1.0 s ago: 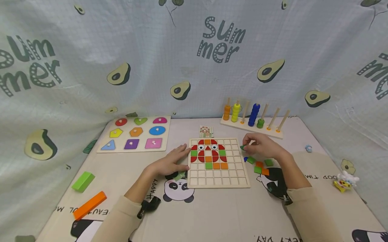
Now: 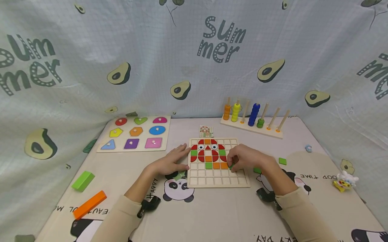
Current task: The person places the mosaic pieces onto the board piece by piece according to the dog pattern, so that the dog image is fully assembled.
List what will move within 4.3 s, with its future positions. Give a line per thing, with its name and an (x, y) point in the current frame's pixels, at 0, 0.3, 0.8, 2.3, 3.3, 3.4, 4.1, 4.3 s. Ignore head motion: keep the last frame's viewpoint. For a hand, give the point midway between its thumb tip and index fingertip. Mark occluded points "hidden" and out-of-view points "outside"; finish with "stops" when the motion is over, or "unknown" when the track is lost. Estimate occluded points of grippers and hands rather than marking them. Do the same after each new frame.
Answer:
right hand: (227, 169) (227, 168) (231, 158) (236, 159) (237, 168) stops

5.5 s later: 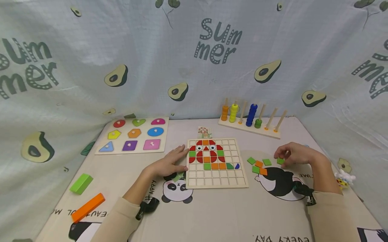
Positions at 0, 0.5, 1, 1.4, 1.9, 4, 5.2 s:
green square tile: (281, 161) (279, 160) (255, 150) (213, 164) (208, 173) stops
orange square tile: (259, 164) (259, 164) (259, 164) (259, 164) (259, 164) (258, 162) (216, 173)
right hand: (275, 162) (275, 161) (252, 150) (211, 163) (204, 172) (254, 161) (211, 171)

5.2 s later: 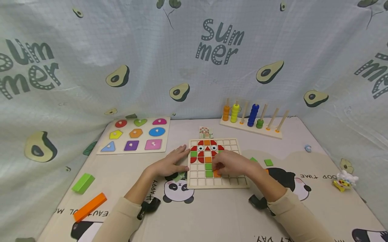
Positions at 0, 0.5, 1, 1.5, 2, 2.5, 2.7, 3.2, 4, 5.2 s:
orange square tile: (264, 172) (264, 172) (264, 172) (263, 165) (239, 155) (225, 173) stops
green square tile: (253, 159) (253, 159) (253, 159) (253, 159) (253, 159) hidden hidden hidden (254, 160) (232, 173)
right hand: (213, 172) (231, 159) (260, 171) (259, 167) (237, 155) (222, 172) (222, 172) (229, 158) (250, 161) (229, 170)

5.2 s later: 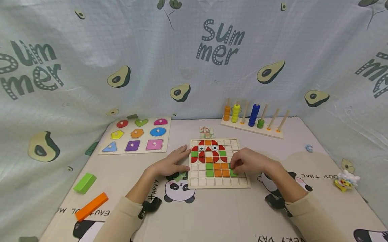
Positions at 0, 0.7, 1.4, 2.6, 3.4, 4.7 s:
green square tile: hidden (270, 162) (254, 158) (210, 181) stops
green square tile: (256, 170) (256, 170) (256, 170) hidden (255, 169) (235, 181)
right hand: (230, 170) (264, 164) (250, 157) (208, 176) (252, 170) (231, 178)

